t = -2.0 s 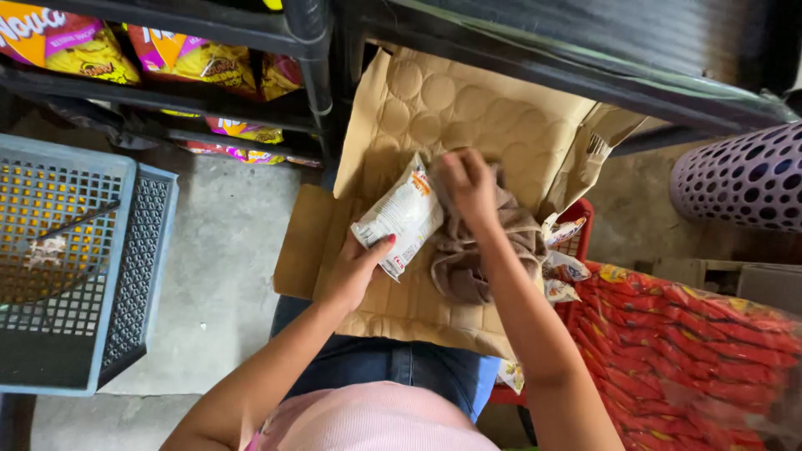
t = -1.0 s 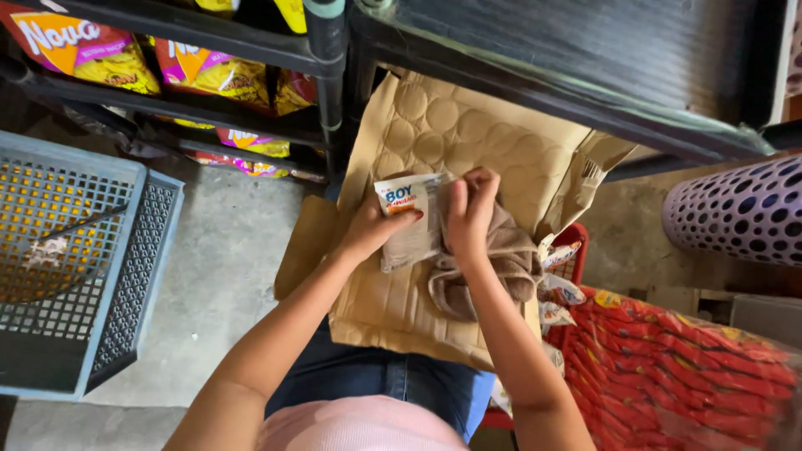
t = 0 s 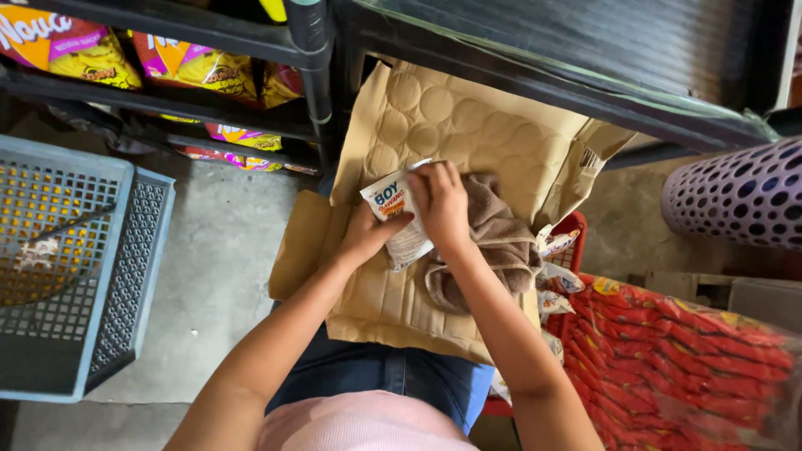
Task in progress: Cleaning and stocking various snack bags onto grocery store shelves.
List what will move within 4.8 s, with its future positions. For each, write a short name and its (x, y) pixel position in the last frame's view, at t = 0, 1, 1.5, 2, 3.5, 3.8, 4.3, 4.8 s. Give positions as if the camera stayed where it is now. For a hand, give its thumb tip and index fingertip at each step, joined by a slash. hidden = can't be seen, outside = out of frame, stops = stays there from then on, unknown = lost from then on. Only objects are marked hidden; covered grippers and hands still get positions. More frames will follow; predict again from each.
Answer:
white Boy Bawang snack bag: (400, 214) (399, 215) (406, 214) (404, 205) (407, 204) (398, 233) (391, 236) (419, 213)
brown cloth: (486, 244) (493, 245) (489, 246) (491, 240) (530, 223) (515, 202) (509, 207) (512, 227)
left hand: (414, 222)/(406, 207) (408, 225)/(404, 207) (413, 222)/(402, 208) (407, 207)/(399, 191) (386, 172)/(349, 171) (383, 203)/(376, 233) (375, 208)/(372, 213) (396, 208)/(388, 203)
right hand: (408, 178)/(416, 176) (392, 191)/(400, 186) (432, 165)/(443, 165) (419, 200)/(425, 165) (464, 121)/(481, 131) (392, 194)/(409, 188) (381, 195)/(398, 188) (446, 146)/(462, 145)

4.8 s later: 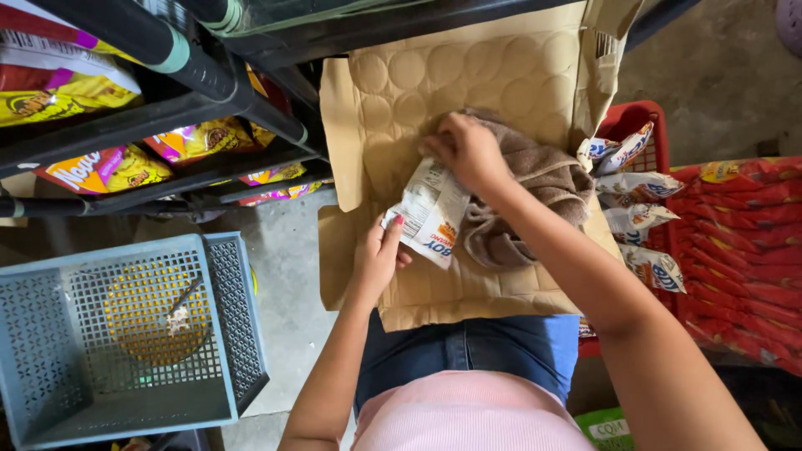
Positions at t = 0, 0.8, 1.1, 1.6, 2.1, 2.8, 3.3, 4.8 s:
white Boy Bawang snack bag: (430, 213) (415, 240) (412, 241) (415, 245) (411, 231) stops
brown cloth: (526, 190) (519, 189) (512, 182) (509, 175) stops
left hand: (403, 220)/(400, 214) (430, 307)/(412, 291) (378, 292)/(380, 288) (395, 267)/(394, 279) (392, 258)/(395, 274) (388, 259)/(393, 271) stops
right hand: (426, 141)/(443, 132) (447, 125)/(454, 126) (436, 131)/(443, 135) (388, 201)/(401, 193) (400, 174)/(414, 163) (388, 177)/(397, 166) (384, 193)/(388, 184) (395, 187)/(402, 184)

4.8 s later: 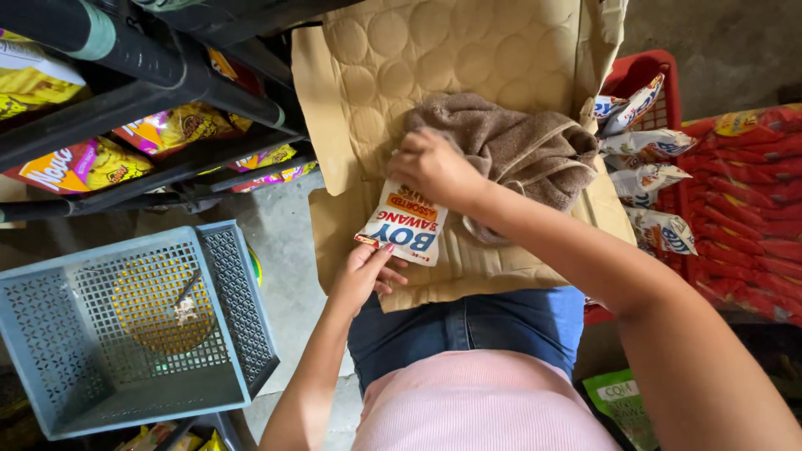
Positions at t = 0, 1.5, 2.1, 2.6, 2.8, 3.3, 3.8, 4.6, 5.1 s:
white Boy Bawang snack bag: (407, 218) (399, 225) (402, 215) (404, 206) (397, 204) (408, 212) (432, 191) (431, 187) (431, 184)
brown cloth: (511, 157) (499, 158) (513, 157) (518, 163) (513, 178) (516, 173) (532, 175) (523, 176) (528, 191)
left hand: (389, 246)/(394, 257) (391, 248)/(392, 264) (387, 246)/(390, 255) (384, 245)/(391, 238) (371, 236)/(366, 232) (395, 220)/(392, 216) (400, 221)/(402, 219) (391, 236)/(386, 228) (426, 209)/(419, 172)
right hand: (391, 175)/(398, 171) (375, 213)/(377, 207) (386, 158)/(394, 151) (398, 130)/(407, 118) (435, 104)/(439, 111) (398, 182)/(404, 177) (436, 141)/(451, 140) (488, 87)/(484, 101) (463, 185)/(446, 143)

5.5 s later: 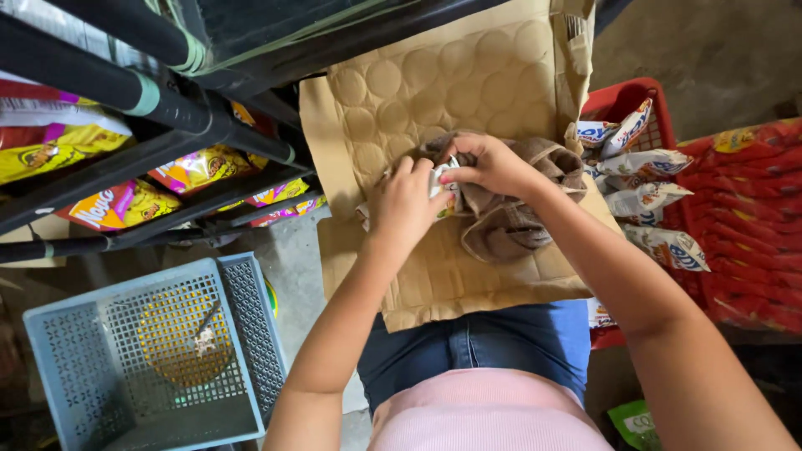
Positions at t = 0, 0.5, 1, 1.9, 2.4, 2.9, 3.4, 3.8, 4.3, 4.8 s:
white Boy Bawang snack bag: (439, 188) (389, 176) (397, 199) (401, 200) (404, 198) (406, 197) (406, 202) (419, 204) (386, 199) (393, 201)
brown cloth: (514, 203) (497, 186) (512, 187) (511, 184) (515, 184) (516, 186) (512, 184) (505, 200) (501, 180) (498, 183)
left hand: (446, 201)/(426, 172) (376, 181)/(364, 173) (413, 190)/(390, 166) (413, 197)/(394, 165) (411, 197)/(395, 165) (412, 202)/(398, 163) (413, 203)/(397, 169) (423, 207)/(414, 180) (402, 217)/(368, 174) (401, 224)/(380, 179)
right hand: (441, 186)/(446, 167) (477, 104)/(470, 98) (396, 178)/(400, 168) (405, 156)/(409, 154) (406, 148)/(411, 143) (409, 148)/(415, 143) (402, 159)/(415, 154) (436, 158)/(436, 157) (406, 202)/(404, 197) (393, 201)/(394, 190)

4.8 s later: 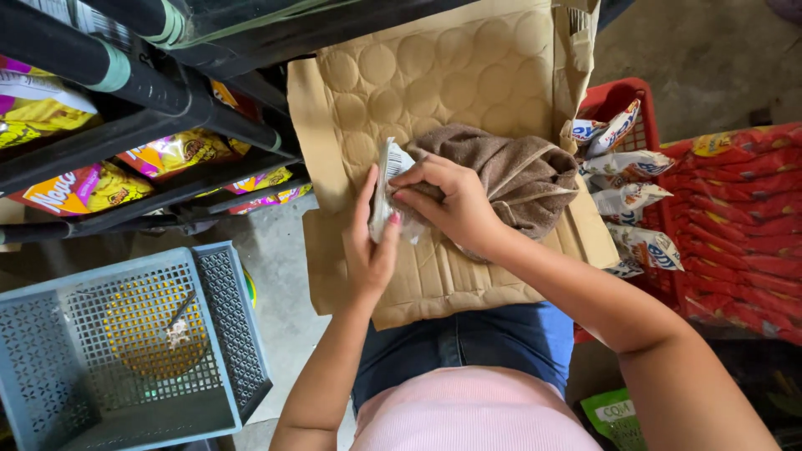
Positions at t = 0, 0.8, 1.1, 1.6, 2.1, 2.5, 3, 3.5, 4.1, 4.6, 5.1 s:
white Boy Bawang snack bag: (393, 194) (405, 222) (409, 214) (410, 214) (410, 215) (400, 222) (407, 214) (370, 192) (391, 212) (380, 210) (377, 208)
left hand: (401, 218)/(379, 170) (362, 189)/(384, 164) (365, 192)/(386, 167) (362, 195)/(387, 168) (363, 193)/(390, 166) (355, 189)/(382, 163) (358, 194)/(384, 167) (302, 199)/(320, 153) (396, 225)/(367, 149) (365, 182)/(356, 185) (362, 193)/(353, 171)
right hand: (394, 194)/(395, 183) (375, 197)/(373, 191) (407, 166)/(409, 158) (409, 167)/(418, 157) (407, 166)/(406, 159) (380, 200)/(380, 197) (399, 174)/(413, 171) (412, 208)/(405, 144) (416, 235)/(404, 180) (369, 181)/(383, 165) (379, 179)/(386, 170)

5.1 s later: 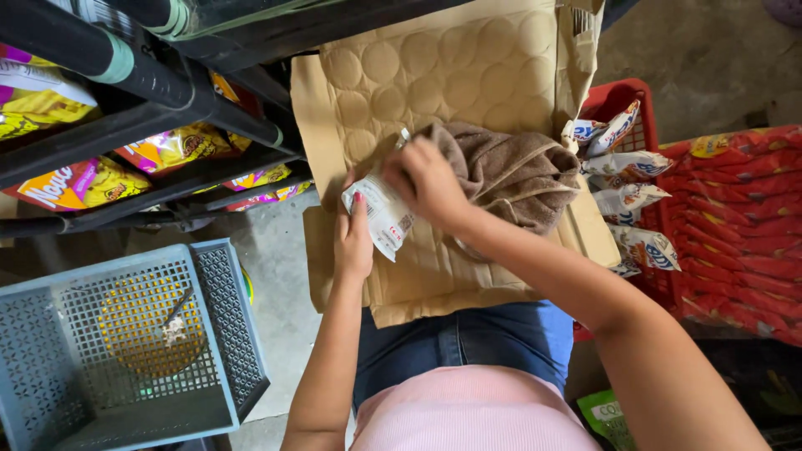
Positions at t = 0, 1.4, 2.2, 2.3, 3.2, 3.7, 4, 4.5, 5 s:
white Boy Bawang snack bag: (381, 203) (392, 198) (377, 196) (375, 188) (380, 194) (378, 193) (379, 187) (415, 193) (396, 191)
brown cloth: (506, 179) (518, 185) (500, 174) (496, 174) (502, 175) (499, 172) (496, 174) (513, 209) (513, 209)
left hand: (366, 187)/(358, 166) (378, 233)/(351, 172) (361, 202)/(369, 199) (357, 208)/(364, 203) (349, 196)/(362, 195) (346, 194)/(364, 192) (352, 193)/(370, 194) (411, 240)/(398, 207) (384, 231)/(374, 209)
right hand: (384, 174)/(391, 165) (408, 147)/(423, 139) (380, 196)/(390, 197) (370, 231)/(383, 224) (399, 178)/(408, 172) (396, 173)/(414, 170) (386, 215)/(397, 216) (436, 127)/(431, 130) (433, 146)/(429, 149)

